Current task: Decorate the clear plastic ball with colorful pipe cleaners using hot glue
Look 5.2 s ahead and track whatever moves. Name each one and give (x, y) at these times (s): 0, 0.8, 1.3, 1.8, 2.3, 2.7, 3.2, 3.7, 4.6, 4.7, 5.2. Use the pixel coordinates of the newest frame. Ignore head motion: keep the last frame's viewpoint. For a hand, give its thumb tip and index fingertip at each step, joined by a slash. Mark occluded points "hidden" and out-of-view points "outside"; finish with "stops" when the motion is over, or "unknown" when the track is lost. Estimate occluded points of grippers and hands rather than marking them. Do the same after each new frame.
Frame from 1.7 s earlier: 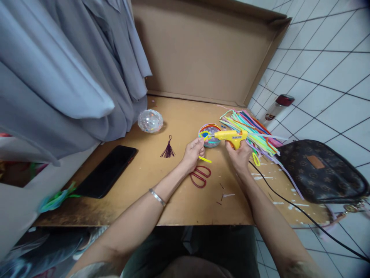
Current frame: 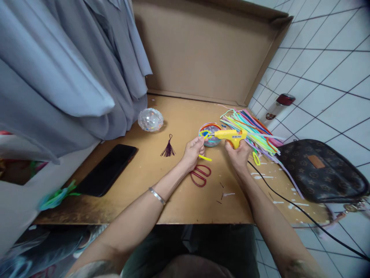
yellow hot glue gun: (232, 136) (234, 136) (233, 136) (232, 136) (231, 136) (233, 136) (232, 136) (244, 134) (245, 143) stops
short bent yellow pipe cleaner: (203, 158) (203, 157) (203, 157) (203, 157) (202, 157) (202, 157) (202, 157) (202, 157) (206, 157) (207, 155) (207, 151)
left hand: (209, 134)/(205, 143) (208, 134)/(206, 143) (208, 134)/(206, 143) (209, 134)/(206, 143) (209, 135)/(206, 143) (209, 135)/(206, 143) (209, 134)/(206, 143) (209, 135)/(207, 143) (211, 141)/(209, 145) (211, 141)/(208, 144) (207, 138)/(203, 141)
right hand: (227, 141)/(232, 144) (228, 141)/(233, 144) (228, 141)/(232, 144) (227, 141)/(232, 144) (226, 141)/(231, 144) (227, 141)/(231, 144) (226, 141)/(230, 144) (236, 137)/(240, 141) (241, 145)/(250, 146) (243, 143)/(250, 142) (211, 151)/(208, 149)

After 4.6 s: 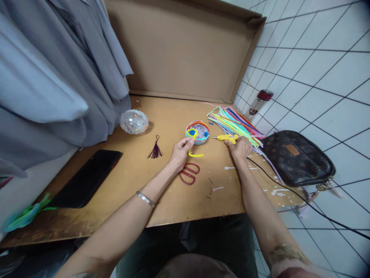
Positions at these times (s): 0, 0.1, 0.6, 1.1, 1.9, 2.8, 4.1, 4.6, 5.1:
short bent yellow pipe cleaner: (193, 154) (194, 153) (194, 148) (199, 150) (200, 152) (200, 153) (198, 156) stops
right hand: (228, 141)/(236, 140) (229, 139)/(235, 137) (197, 148)/(194, 146) (203, 139)/(202, 141) (200, 141)/(202, 142) (199, 141)/(201, 144) (198, 145)/(199, 148) (197, 145)/(200, 148) (200, 144)/(200, 145)

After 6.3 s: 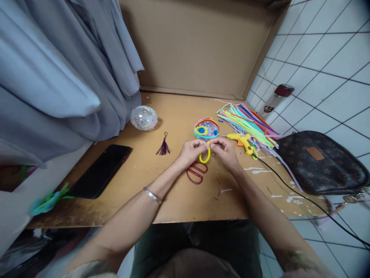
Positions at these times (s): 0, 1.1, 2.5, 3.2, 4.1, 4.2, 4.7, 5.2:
right hand: (210, 146)/(208, 145) (211, 145)/(208, 147) (210, 142)/(210, 149) (209, 148)/(209, 149) (212, 150)/(210, 151) (211, 150)/(210, 151) (209, 147)/(207, 148) (209, 152)/(209, 155)

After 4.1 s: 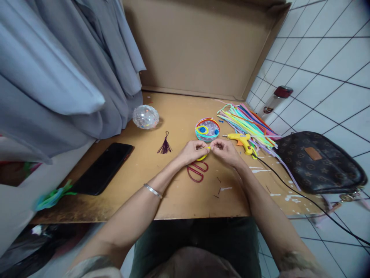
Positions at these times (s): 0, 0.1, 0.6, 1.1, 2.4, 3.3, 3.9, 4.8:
short bent yellow pipe cleaner: (204, 156) (204, 156) (202, 155) (202, 157) (208, 141) (208, 137) (218, 132) (213, 122)
left hand: (209, 151)/(206, 152) (208, 150)/(206, 153) (207, 149)/(205, 151) (208, 151)/(204, 154) (204, 135)/(198, 141) (207, 140)/(206, 148) (208, 141)/(205, 149) (212, 142)/(203, 119)
right hand: (212, 149)/(211, 150) (211, 149)/(210, 150) (210, 146)/(207, 147) (210, 151)/(209, 154) (217, 144)/(217, 145) (218, 141)/(219, 144) (226, 135)/(225, 137) (218, 127)/(218, 130)

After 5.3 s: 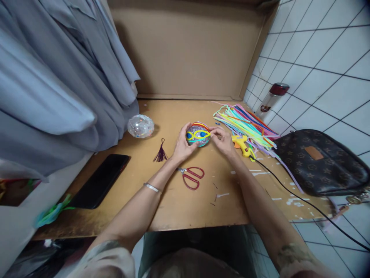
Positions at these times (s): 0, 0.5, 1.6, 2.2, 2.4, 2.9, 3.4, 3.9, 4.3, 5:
left hand: (201, 142)/(191, 123) (199, 143)/(192, 125) (197, 139)/(193, 126) (198, 139)/(196, 134) stops

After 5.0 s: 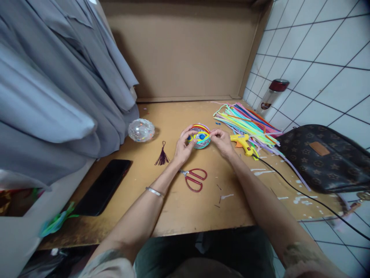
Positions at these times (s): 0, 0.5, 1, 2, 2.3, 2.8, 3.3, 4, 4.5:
short bent yellow pipe cleaner: (202, 136) (202, 136) (202, 136) (201, 137) (202, 135) (201, 134) (201, 143) (202, 149) (197, 150)
left hand: (198, 139)/(198, 135) (198, 139)/(194, 131) (199, 139)/(195, 133) (202, 143)/(196, 130) (205, 145)/(196, 130) (200, 141)/(190, 128) (200, 144)/(201, 142) (209, 150)/(209, 153) (204, 149)/(205, 153)
right hand: (210, 137)/(211, 137) (209, 137)/(210, 137) (209, 137)/(210, 137) (208, 137)/(210, 139) (210, 135)/(212, 137) (210, 134)/(211, 135) (203, 143)/(204, 145) (209, 147)/(210, 150) (228, 137)/(230, 134)

